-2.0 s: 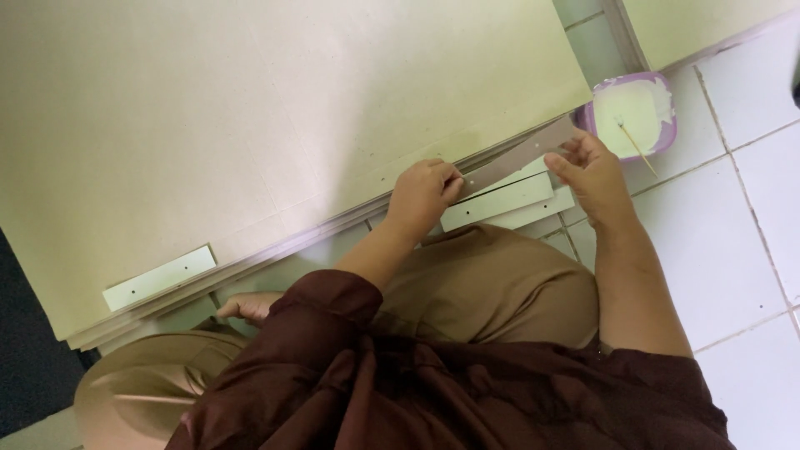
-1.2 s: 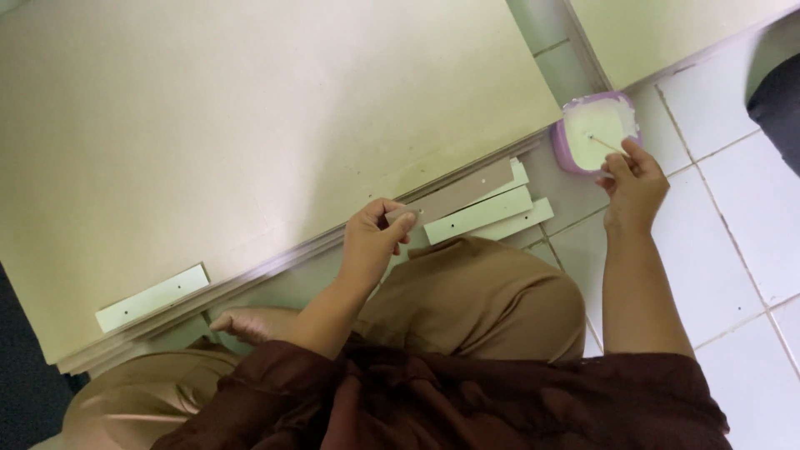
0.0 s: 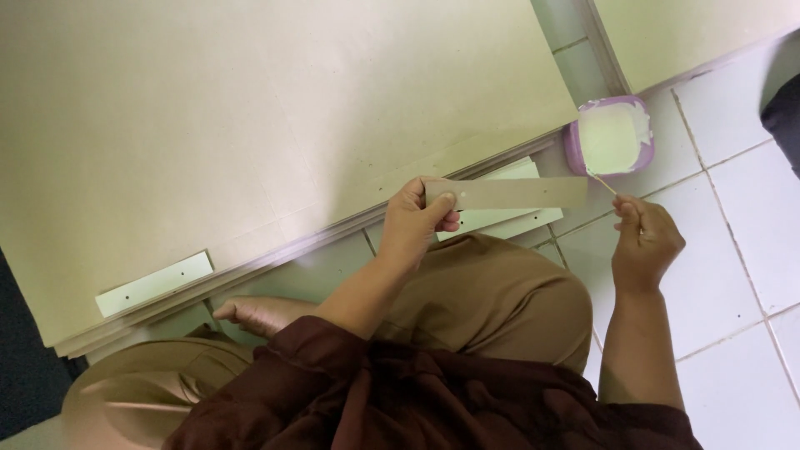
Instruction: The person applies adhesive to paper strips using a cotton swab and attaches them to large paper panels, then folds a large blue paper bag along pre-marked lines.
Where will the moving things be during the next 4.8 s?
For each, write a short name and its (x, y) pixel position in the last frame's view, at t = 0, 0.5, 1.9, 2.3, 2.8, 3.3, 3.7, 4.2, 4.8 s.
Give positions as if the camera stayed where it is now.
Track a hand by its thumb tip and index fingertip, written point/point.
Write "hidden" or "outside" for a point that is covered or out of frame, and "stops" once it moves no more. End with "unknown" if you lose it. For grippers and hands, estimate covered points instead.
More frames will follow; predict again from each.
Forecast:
white paper strip with two holes and brown back: (505, 194) (488, 183) (456, 162) (453, 160) (448, 163) (449, 165) (440, 163) (439, 163) (449, 162)
long cotton swab: (608, 186) (651, 189) (484, 185) (475, 193) (463, 204) (467, 209) (475, 200) (487, 186) (452, 195)
left hand: (450, 198)/(450, 197) (437, 190)/(445, 186) (409, 186)/(411, 198) (407, 188)/(408, 193) (406, 189)/(407, 194) (407, 189)/(408, 194) (400, 189)/(401, 194) (397, 191)/(398, 196) (408, 193)/(407, 199)
right hand: (633, 202)/(620, 199) (682, 214)/(670, 203) (521, 234)/(522, 214) (520, 234)/(519, 214) (509, 238)/(504, 222) (514, 242)/(506, 228) (517, 237)/(510, 222) (526, 228)/(523, 211) (495, 231)/(492, 214)

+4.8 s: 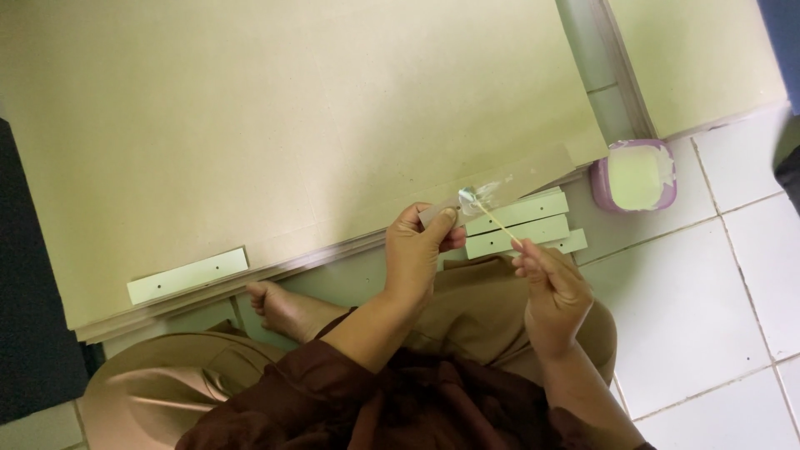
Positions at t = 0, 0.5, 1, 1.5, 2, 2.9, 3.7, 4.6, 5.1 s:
long cotton swab: (495, 220) (534, 207) (508, 226) (531, 209) (535, 214) (539, 210) (523, 217) stops
right hand: (533, 258)/(531, 241) (561, 253)/(561, 236) (547, 264)/(544, 250) (563, 251)/(559, 237) (561, 254)/(558, 240) (570, 252)/(568, 237) (556, 259)/(554, 243) (550, 258)/(546, 243) (557, 256)/(555, 239)

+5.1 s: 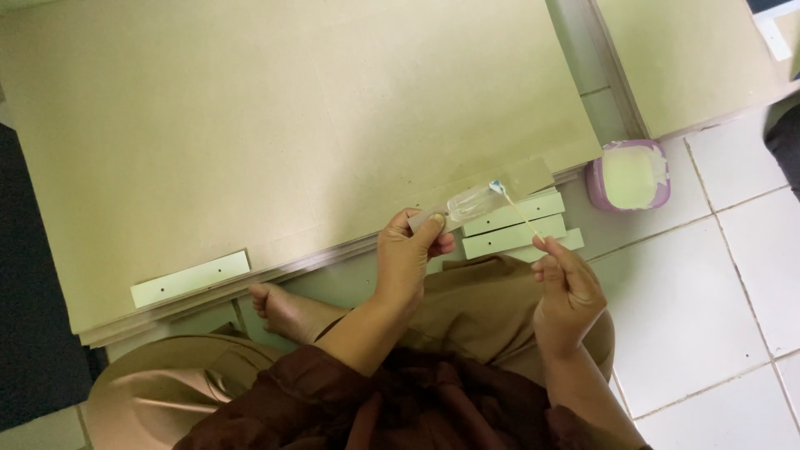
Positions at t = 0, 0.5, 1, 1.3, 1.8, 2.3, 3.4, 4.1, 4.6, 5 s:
white paper strip with two holes and brown back: (481, 198) (474, 193) (474, 194) (482, 198) (481, 202) (475, 199) (506, 207) (492, 203) (496, 218) (508, 232)
long cotton swab: (519, 214) (506, 228) (535, 211) (491, 226) (505, 215) (565, 209) (635, 206) stops
left hand: (441, 218)/(440, 223) (433, 215)/(431, 220) (434, 216)/(433, 220) (441, 219)/(439, 225) (442, 223)/(441, 228) (435, 219)/(434, 225) (442, 210)/(451, 215) (430, 213)/(425, 212) (440, 235)/(436, 225) (412, 235)/(407, 215)
right hand: (553, 254)/(551, 239) (550, 262)/(543, 252) (568, 252)/(564, 236) (533, 256)/(529, 240) (541, 252)/(539, 234) (595, 252)/(597, 236) (560, 208)/(561, 202) (555, 196)/(554, 178) (547, 201)/(550, 189) (550, 199)/(551, 191)

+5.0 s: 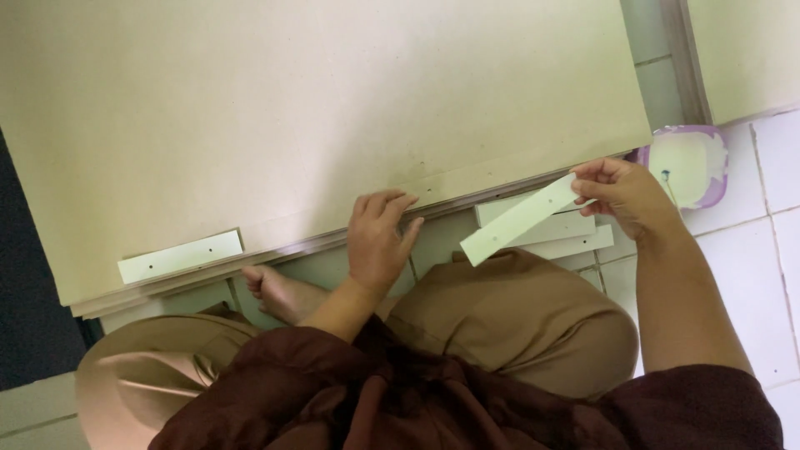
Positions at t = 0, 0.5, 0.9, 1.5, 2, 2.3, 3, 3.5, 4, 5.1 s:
white paper strip with two holes and brown back: (522, 217) (611, 122) (589, 95) (604, 94) (514, 131) (515, 121) (489, 161) (474, 175) stops
large beige paper panel: (318, 111) (318, 111) (318, 111) (309, 114) (327, 106) (327, 84) (319, 114) (329, 124) stops
left hand: (415, 218)/(410, 196) (382, 219)/(391, 177) (382, 220)/(389, 188) (379, 211)/(385, 199) (334, 190)/(262, 181) (266, 173)/(154, 236) (438, 196)/(443, 185) (445, 204)/(447, 190) (439, 201)/(444, 194) (438, 190)/(449, 196)
right hand: (573, 184)/(575, 174) (663, 113)/(674, 104) (654, 81)/(660, 69) (668, 81)/(675, 69) (572, 119)/(580, 113) (558, 124)/(566, 122) (549, 148)/(554, 136) (532, 156)/(537, 146) stops

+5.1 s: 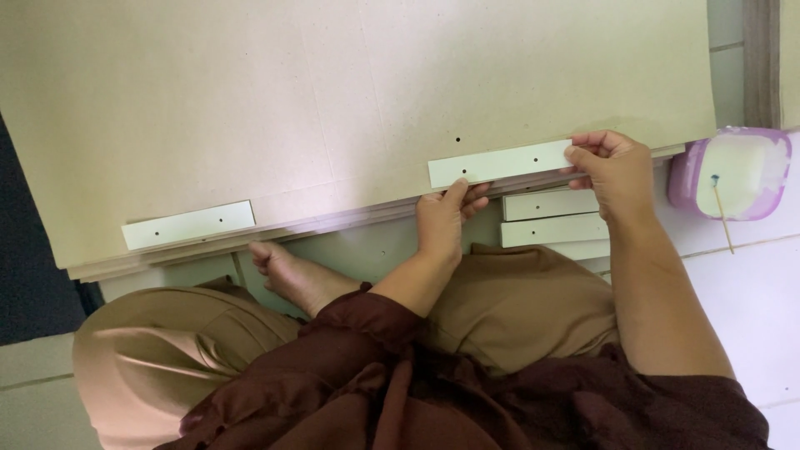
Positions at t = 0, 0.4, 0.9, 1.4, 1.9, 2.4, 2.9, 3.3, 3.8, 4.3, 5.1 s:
right hand: (566, 150)/(570, 141) (554, 155)/(568, 134) (551, 154)/(561, 136) (551, 154)/(559, 137) (573, 150)/(583, 172) (535, 148)/(531, 169) (528, 151)/(530, 166) (529, 152)/(533, 165) (531, 151)/(534, 163) (499, 164)/(506, 176) (516, 157)/(520, 176)

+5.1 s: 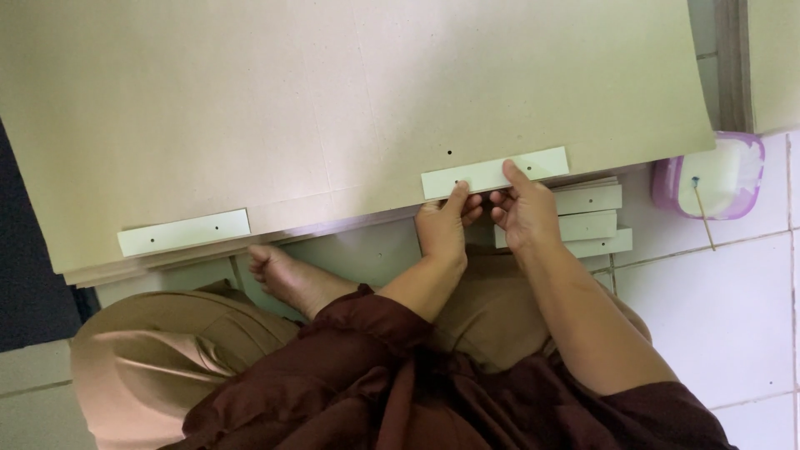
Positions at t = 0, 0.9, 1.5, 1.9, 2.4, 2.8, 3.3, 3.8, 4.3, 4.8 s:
left hand: (465, 183)/(465, 189) (450, 185)/(454, 194) (450, 186)/(455, 194) (452, 187)/(456, 194) (447, 185)/(453, 194) (439, 190)/(443, 197) (440, 187)/(443, 194) (441, 186)/(442, 196) (466, 181)/(462, 190) (495, 171)/(487, 186)
right hand: (507, 162)/(511, 180) (528, 164)/(537, 179) (523, 168)/(535, 176) (527, 163)/(533, 175) (528, 163)/(531, 176) (531, 163)/(534, 174) (529, 163)/(534, 173) (530, 163)/(534, 173) (529, 161)/(534, 172) (520, 160)/(527, 176)

